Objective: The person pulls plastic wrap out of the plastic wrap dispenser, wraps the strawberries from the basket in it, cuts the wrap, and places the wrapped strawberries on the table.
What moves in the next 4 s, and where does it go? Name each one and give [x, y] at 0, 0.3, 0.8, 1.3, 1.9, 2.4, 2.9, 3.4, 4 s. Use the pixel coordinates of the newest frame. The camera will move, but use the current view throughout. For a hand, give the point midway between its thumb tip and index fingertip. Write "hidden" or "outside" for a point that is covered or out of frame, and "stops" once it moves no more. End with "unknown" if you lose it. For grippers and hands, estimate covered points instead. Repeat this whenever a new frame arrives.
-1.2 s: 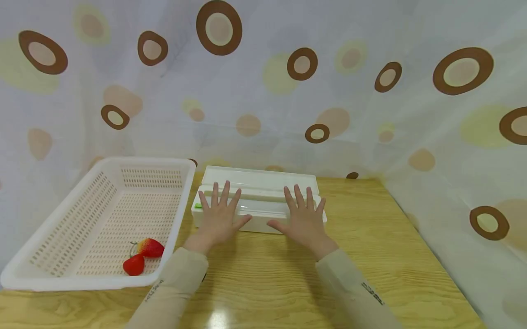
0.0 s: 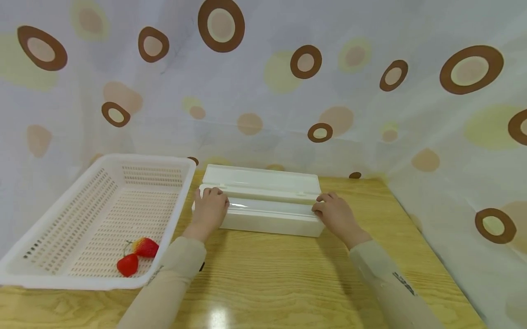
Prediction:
clear plastic wrap sheet: [268, 206] [269, 206] [272, 206] [273, 204] [273, 201] [270, 200] [270, 196] [269, 192] [267, 187]
left hand: [236, 203] [235, 202] [239, 200] [240, 199] [240, 191] [228, 196] [225, 187] [224, 179] [221, 167]
right hand: [318, 210] [319, 208] [319, 204] [319, 199] [321, 192] [324, 188] [326, 185] [328, 180] [330, 174]

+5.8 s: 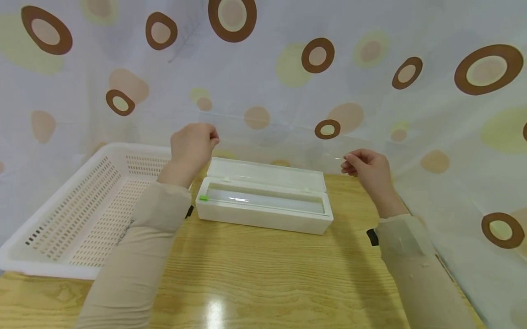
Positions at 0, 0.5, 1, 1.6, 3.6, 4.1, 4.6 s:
clear plastic wrap sheet: [275, 172] [276, 168] [278, 168] [277, 188] [259, 256] stops
left hand: [226, 142] [225, 138] [220, 143] [209, 179] [205, 291] unknown
right hand: [348, 157] [352, 154] [359, 159] [370, 186] [320, 292] stops

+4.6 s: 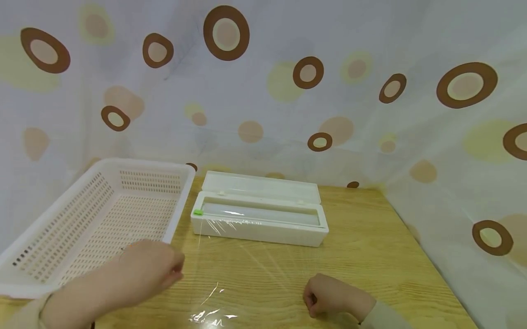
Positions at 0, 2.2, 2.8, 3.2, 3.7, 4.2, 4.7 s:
red and yellow strawberry: hidden [152, 224] [169, 198] [206, 200] [254, 227] [267, 252] [267, 270]
clear plastic wrap sheet: [253, 274] [254, 269] [253, 268] [252, 269] [256, 270] [269, 271] [271, 263]
left hand: [187, 274] [160, 226] [179, 201] [210, 202] [256, 225] [268, 247] [268, 265]

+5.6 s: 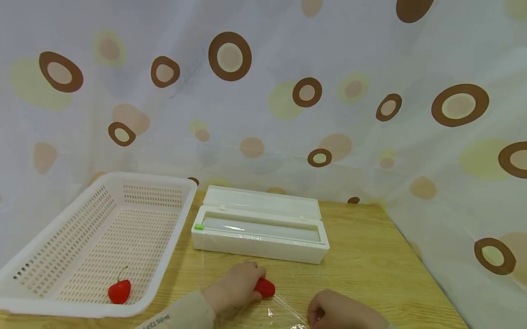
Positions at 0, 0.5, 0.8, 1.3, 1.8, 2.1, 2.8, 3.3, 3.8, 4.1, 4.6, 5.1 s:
red and yellow strawberry: [263, 288] [267, 292] [267, 293] [266, 299] [263, 300] [263, 300] [262, 300] [263, 298] stops
clear plastic wrap sheet: [271, 282] [274, 281] [270, 277] [265, 271] [263, 271] [265, 271] [270, 274] [270, 272] [269, 271] [264, 273] stops
left hand: [268, 285] [270, 289] [278, 298] [264, 292] [266, 289] [266, 288] [269, 283] [269, 282] [270, 281] [258, 283] [255, 283] [251, 278]
right hand: [318, 323] [318, 300] [318, 293] [318, 288] [320, 290] [322, 284] [282, 294] [274, 299] stops

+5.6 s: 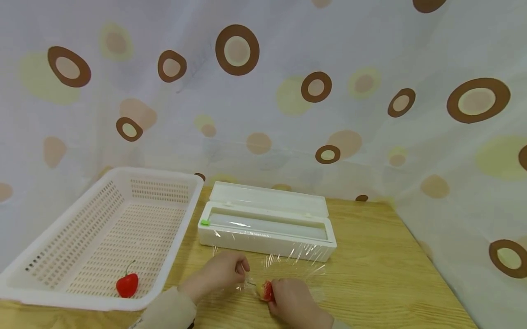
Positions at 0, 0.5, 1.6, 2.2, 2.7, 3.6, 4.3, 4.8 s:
red and yellow strawberry: [265, 291] [269, 287] [270, 284] [269, 273] [272, 270] [271, 268] [273, 266] [272, 263]
clear plastic wrap sheet: [267, 270] [266, 268] [268, 262] [268, 258] [270, 258] [270, 256] [270, 256] [268, 251]
left hand: [252, 271] [269, 303] [261, 275] [262, 261] [266, 263] [262, 261] stops
right hand: [281, 295] [280, 295] [278, 282] [277, 269] [280, 266] [281, 264] [307, 265] [291, 262]

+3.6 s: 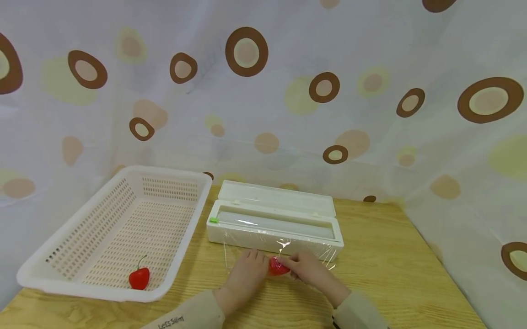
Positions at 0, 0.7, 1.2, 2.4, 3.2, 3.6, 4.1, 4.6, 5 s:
red and yellow strawberry: [278, 266] [279, 264] [279, 261] stops
clear plastic wrap sheet: [277, 254] [277, 254] [275, 250] [277, 248] [275, 247] [275, 247] [272, 248] [266, 249] [267, 249]
left hand: [269, 259] [269, 258] [268, 260] [270, 250] [271, 250] [268, 252] [262, 239] [232, 241] [231, 240]
right hand: [288, 262] [314, 264] [298, 260] [305, 260] [294, 256] [293, 254] [285, 255] stops

